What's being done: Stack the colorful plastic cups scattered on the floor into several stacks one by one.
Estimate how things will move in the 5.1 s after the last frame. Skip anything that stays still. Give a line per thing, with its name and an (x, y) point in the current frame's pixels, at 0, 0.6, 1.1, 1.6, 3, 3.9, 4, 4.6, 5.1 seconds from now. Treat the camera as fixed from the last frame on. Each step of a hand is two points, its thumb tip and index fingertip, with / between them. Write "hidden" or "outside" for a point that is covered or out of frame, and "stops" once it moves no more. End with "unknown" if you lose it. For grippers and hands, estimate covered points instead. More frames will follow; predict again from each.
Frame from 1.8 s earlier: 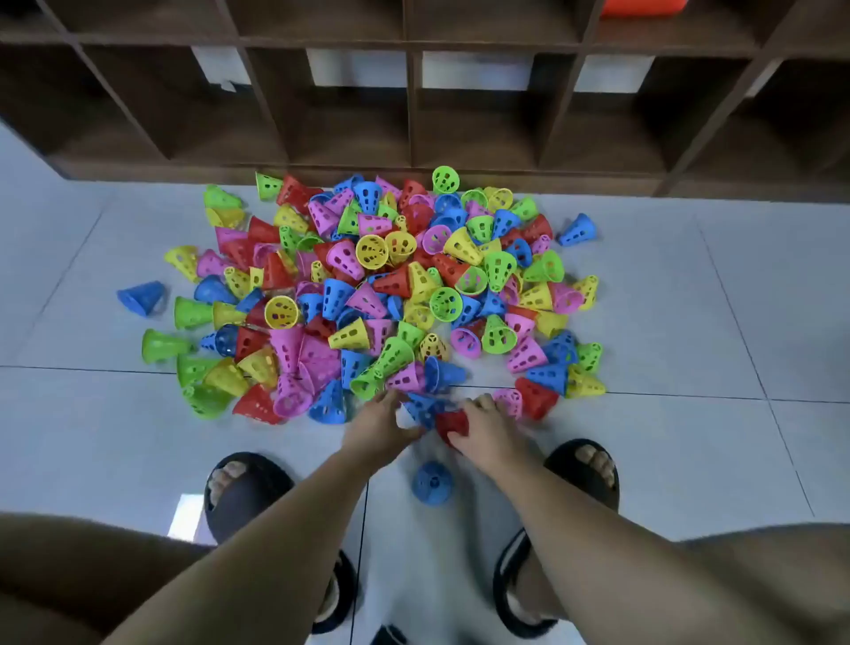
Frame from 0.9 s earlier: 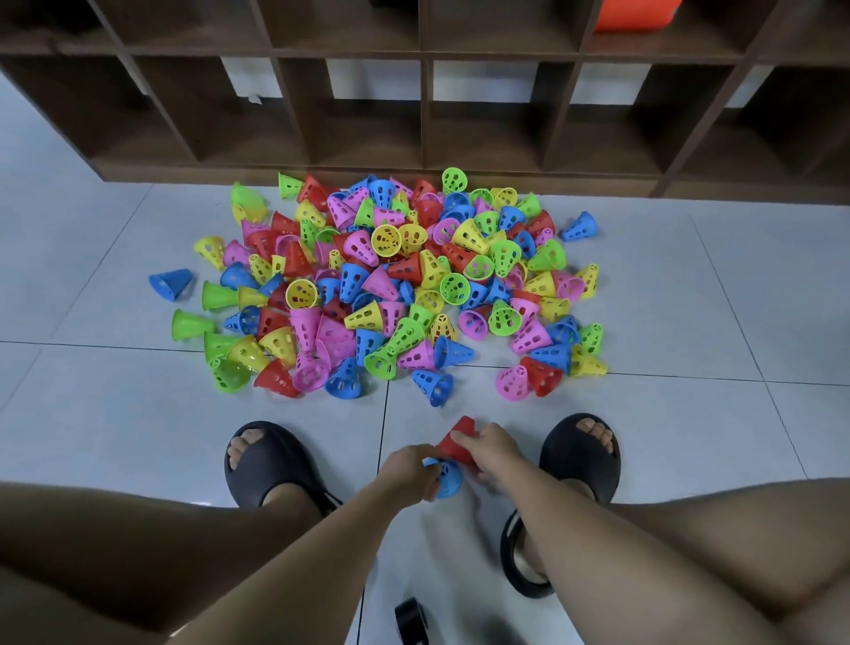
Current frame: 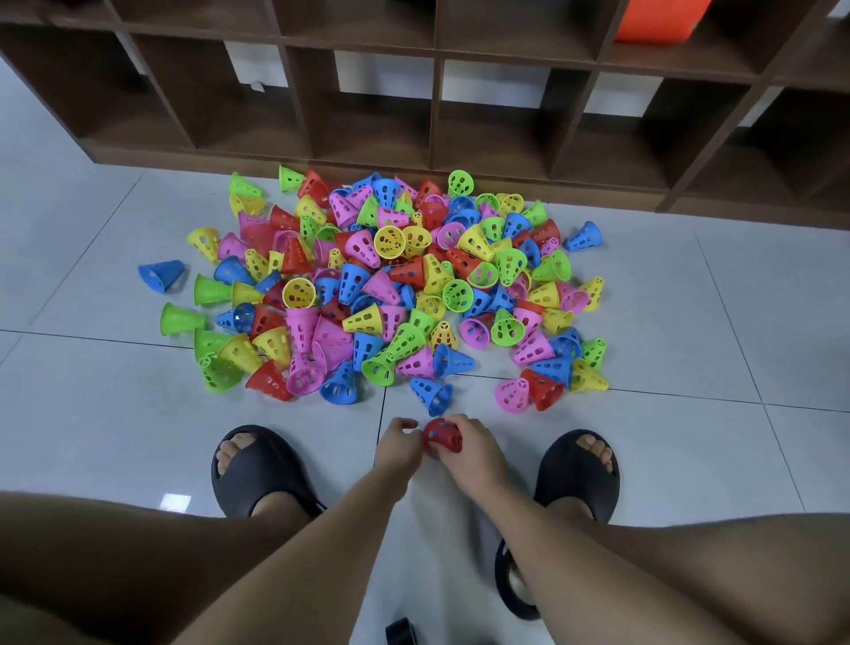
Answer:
blue plastic cup: (432, 395) (432, 391) (429, 393) (449, 426) hidden hidden hidden hidden hidden
pink plastic cup: (513, 395) (507, 394) (490, 399) (468, 401) (445, 456) (445, 456) (445, 456) hidden hidden
blue plastic cup: (340, 384) (340, 384) (340, 384) (340, 384) (358, 397) (441, 441) (440, 441) hidden hidden
red plastic cup: (542, 390) (542, 390) (542, 390) (542, 390) (506, 378) (463, 426) (464, 433) (449, 448) (449, 448)
pink plastic cup: (416, 364) (416, 364) (416, 364) (416, 364) (416, 364) (416, 364) (416, 364) (422, 375) (428, 380)
blue plastic cup: (452, 362) (452, 362) (452, 362) (452, 362) (452, 362) (452, 362) (452, 362) (457, 375) (465, 389)
left hand: (421, 439)/(420, 428) (443, 380)/(409, 384) (444, 392)/(402, 385) (464, 455)/(447, 417) (348, 399)/(356, 387) (427, 433)/(440, 430) (427, 436)/(435, 433) (432, 383)/(422, 368) (415, 389)/(419, 387)
right hand: (428, 438)/(444, 424) (507, 403)/(515, 379) (502, 384)/(510, 376) (477, 388)/(488, 374) (510, 392)/(509, 384) (486, 421)/(476, 414) (485, 426)/(476, 422) (455, 390)/(463, 371) (478, 389)/(473, 387)

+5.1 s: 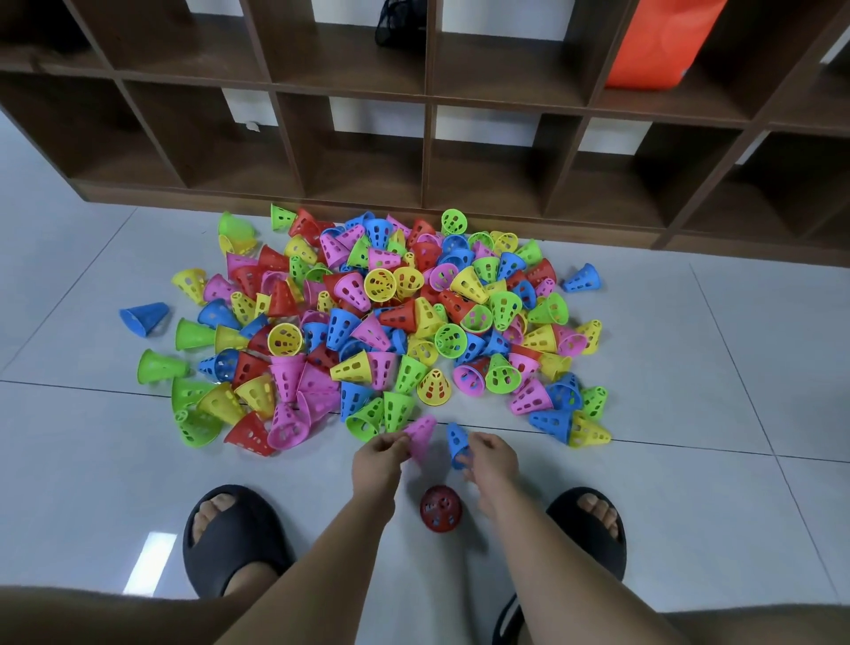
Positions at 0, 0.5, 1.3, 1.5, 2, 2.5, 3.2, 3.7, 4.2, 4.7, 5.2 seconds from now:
pink plastic cup: (418, 436) (448, 481) (425, 524) (418, 519) hidden hidden hidden hidden hidden hidden hidden
blue plastic cup: (458, 444) (482, 422) (442, 505) (439, 508) (436, 514) (436, 514) (436, 514) hidden hidden hidden hidden
green plastic cup: (365, 420) (365, 420) (365, 420) (365, 420) (365, 419) (368, 416) (438, 484) (424, 510) hidden hidden hidden
green plastic cup: (397, 410) (397, 410) (397, 410) (397, 410) (397, 410) (397, 410) (397, 410) (397, 410) (445, 453) (418, 443) (424, 440)
blue plastic cup: (551, 423) (551, 423) (551, 423) (551, 423) (550, 422) (526, 431) (475, 465) (449, 512) (434, 513) stops
yellow plastic cup: (588, 432) (588, 432) (588, 432) (588, 432) (588, 432) (588, 432) (588, 432) (588, 432) (588, 432) (584, 421) (510, 418)
left hand: (405, 445)/(409, 443) (432, 466)/(446, 461) (419, 498)/(418, 491) (414, 493)/(415, 488) (381, 439)/(379, 429) (376, 436)/(376, 421) (425, 468)/(436, 465) (423, 491)/(423, 487) (433, 461)/(442, 445) (394, 445)/(401, 436) (405, 423)/(401, 430)
right hand: (472, 443)/(467, 442) (494, 454)/(483, 441) (464, 497)/(455, 492) (466, 498)/(461, 490) (557, 447)/(560, 436) (543, 432)/(538, 426) (482, 474)/(475, 465) (469, 501)/(471, 501) (556, 448)/(547, 432) (592, 447)/(587, 429) (516, 407)/(520, 408)

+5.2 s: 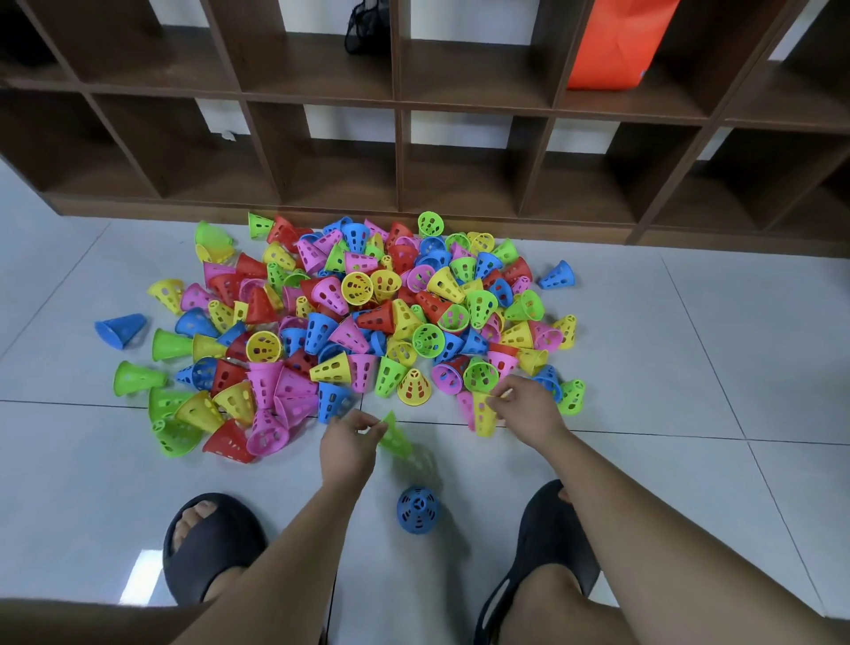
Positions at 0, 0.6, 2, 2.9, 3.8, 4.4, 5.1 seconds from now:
green plastic cup: (394, 436) (434, 502) hidden hidden hidden hidden hidden
yellow plastic cup: (485, 414) (452, 447) (418, 516) (418, 516) hidden hidden hidden
pink plastic cup: (466, 406) (466, 406) (463, 405) (412, 505) hidden hidden hidden
blue plastic cup: (332, 400) (332, 400) (333, 425) (402, 420) (413, 490) (403, 427) (403, 427)
left hand: (383, 422)/(379, 430) (425, 476)/(423, 484) (317, 416)/(322, 403) (383, 409)/(391, 416) (393, 485)/(389, 488) (347, 440)/(351, 437) (232, 441)/(223, 439)
right hand: (491, 402)/(495, 403) (465, 447)/(471, 444) (469, 430)/(461, 409) (436, 483)/(440, 481) (435, 497)/(426, 489) (458, 411)/(457, 400) (480, 380)/(482, 357)

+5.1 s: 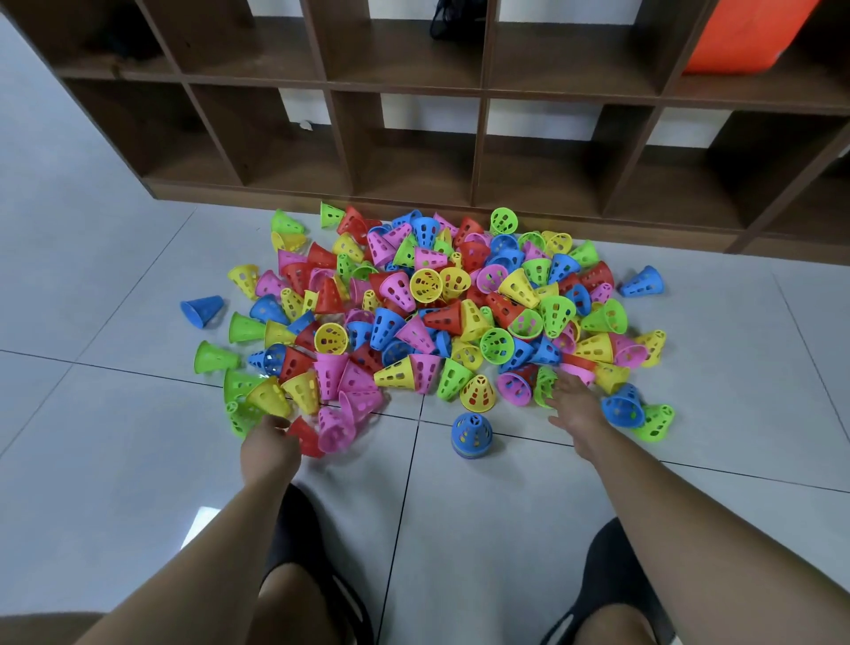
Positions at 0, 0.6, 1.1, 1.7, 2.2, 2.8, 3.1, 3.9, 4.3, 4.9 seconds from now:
green plastic cup: (546, 386) (494, 380) (472, 429) (489, 441) (489, 441) hidden hidden hidden hidden hidden
red plastic cup: (304, 436) (331, 445) (399, 406) (484, 413) (485, 414) (475, 433) (475, 433) hidden hidden hidden
blue plastic cup: (623, 407) (623, 407) (623, 407) (620, 403) (620, 402) (558, 359) (484, 395) (487, 433) stops
pink plastic cup: (335, 430) (335, 430) (335, 430) (335, 430) (335, 430) (335, 430) (399, 400) (428, 392) (501, 373) (501, 417)
green plastic cup: (653, 423) (653, 423) (653, 423) (653, 423) (653, 423) (653, 423) (653, 423) (653, 423) (646, 423) (533, 398)
left hand: (298, 430)/(289, 427) (315, 433)/(316, 442) (377, 396)/(383, 408) (461, 406)/(470, 416) (460, 402)/(464, 417) (422, 427)/(423, 427) (402, 415)/(395, 423) (394, 397)/(398, 391) (447, 374)/(454, 368) (458, 412)/(461, 415)
right hand: (553, 394)/(555, 369) (513, 404)/(512, 395) (500, 439)/(500, 432) (631, 404)/(631, 393) (625, 407)/(627, 396) (575, 378)/(579, 373) (504, 406)/(501, 400) (617, 411)/(612, 400) (661, 445)/(660, 409) (539, 385)/(543, 385)

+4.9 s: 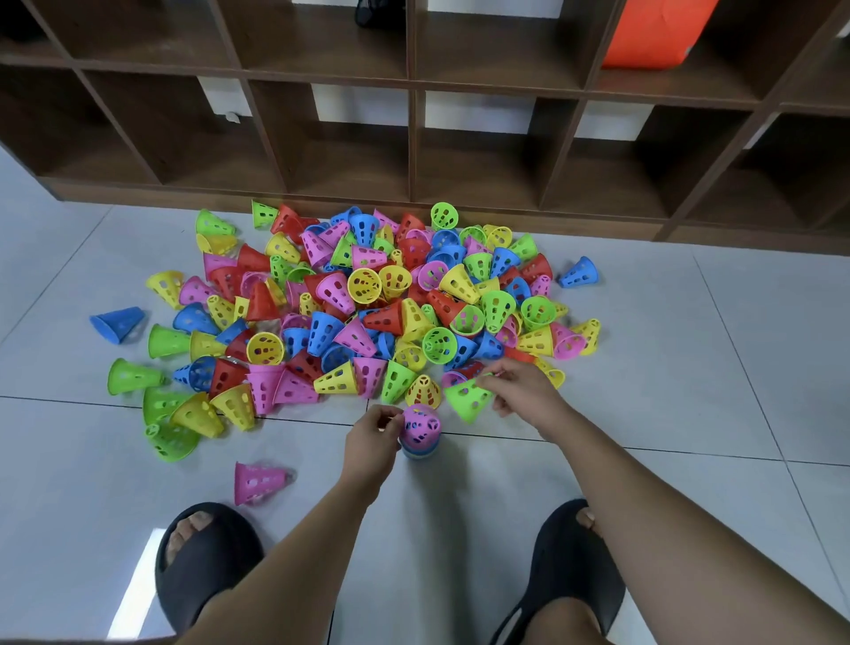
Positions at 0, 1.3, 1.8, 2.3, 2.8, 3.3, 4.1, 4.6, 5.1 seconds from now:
green plastic cup: (469, 398) (416, 441) (416, 441) (416, 441) (416, 441) hidden hidden hidden hidden
pink plastic cup: (259, 483) (283, 484) (339, 439) (419, 406) (418, 435) hidden hidden hidden hidden
yellow plastic cup: (550, 375) (544, 376) (510, 375) (466, 357) (433, 415) (422, 430) (455, 437) stops
pink plastic cup: (496, 391) (496, 391) (496, 391) (496, 391) (496, 391) (496, 391) (496, 391) (513, 401) (477, 399)
red plastic cup: (518, 355) (518, 355) (518, 355) (518, 355) (518, 355) (522, 377) (521, 386) (526, 378) (476, 364)
green plastic cup: (396, 382) (396, 382) (396, 382) (396, 382) (396, 382) (396, 382) (400, 372) (399, 384) (392, 414)
left hand: (399, 416)/(403, 418) (262, 480)/(260, 454) (325, 422)/(310, 410) (395, 393)/(391, 393) (406, 410)/(402, 409) (396, 413)/(403, 416) (410, 389)/(411, 384) (390, 399)/(398, 369) (376, 412)/(384, 407)
right hand: (478, 382)/(482, 383) (527, 396)/(534, 369) (531, 370)/(528, 370) (484, 372)/(476, 365) (454, 404)/(450, 399) (529, 394)/(520, 391) (505, 410)/(516, 392) (513, 405)/(525, 384) (485, 396)/(484, 376)

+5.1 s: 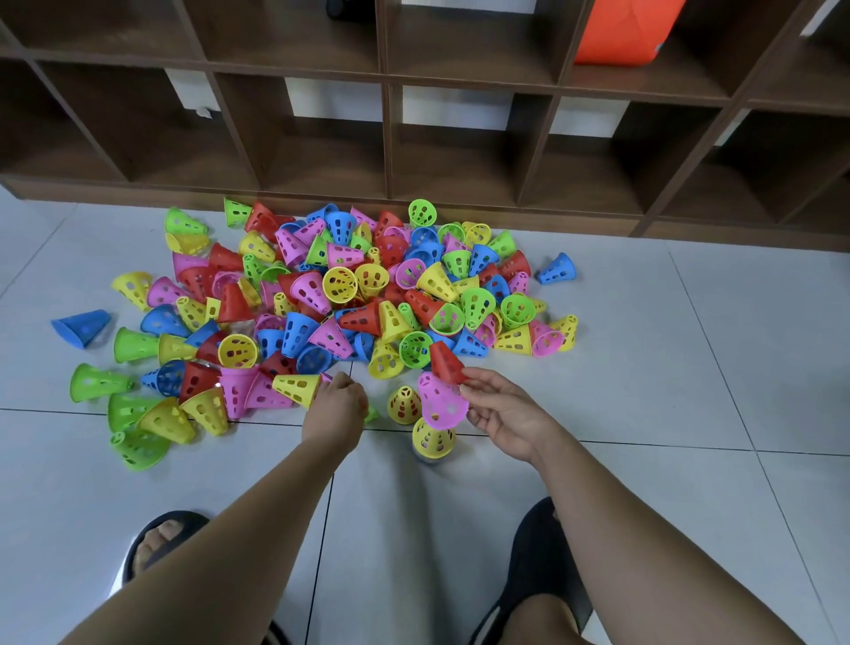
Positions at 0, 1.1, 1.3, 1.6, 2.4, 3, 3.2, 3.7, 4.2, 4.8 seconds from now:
pink plastic cup: (442, 400) (431, 447) (431, 447) hidden hidden hidden hidden hidden hidden hidden
red plastic cup: (446, 363) (461, 360) (465, 393) (436, 427) (432, 436) (432, 436) (432, 436) (432, 436) hidden hidden
green plastic cup: (369, 415) (430, 408) (429, 420) (429, 450) hidden hidden hidden hidden hidden hidden
red cup with pink cup nested inside: (436, 381) (436, 381) (436, 381) (436, 381) (443, 381) (454, 377) (443, 375) (431, 404) (437, 440) hidden
pink plastic cup: (344, 373) (344, 373) (344, 373) (344, 373) (300, 419) (299, 421) (302, 415) (362, 382) (422, 414) (432, 433)
yellow plastic cup: (297, 388) (297, 388) (297, 388) (297, 388) (297, 388) (297, 388) (297, 388) (297, 388) (297, 388) (342, 378)
left hand: (353, 414)/(361, 408) (403, 394)/(408, 405) (404, 407)/(407, 419) (395, 427)/(396, 434) (321, 427)/(318, 412) (308, 418)/(295, 407) (307, 412)/(307, 420) (342, 396)/(338, 382) (396, 397)/(413, 394) (367, 391)/(365, 382)
right hand: (461, 395)/(460, 374) (466, 389)/(464, 375) (465, 419)/(458, 402) (458, 420)/(453, 414) (458, 394)/(457, 379) (472, 380)/(481, 377) (464, 380)/(465, 377) (453, 410)/(444, 400) (463, 417)/(459, 414) (416, 386)/(419, 378)

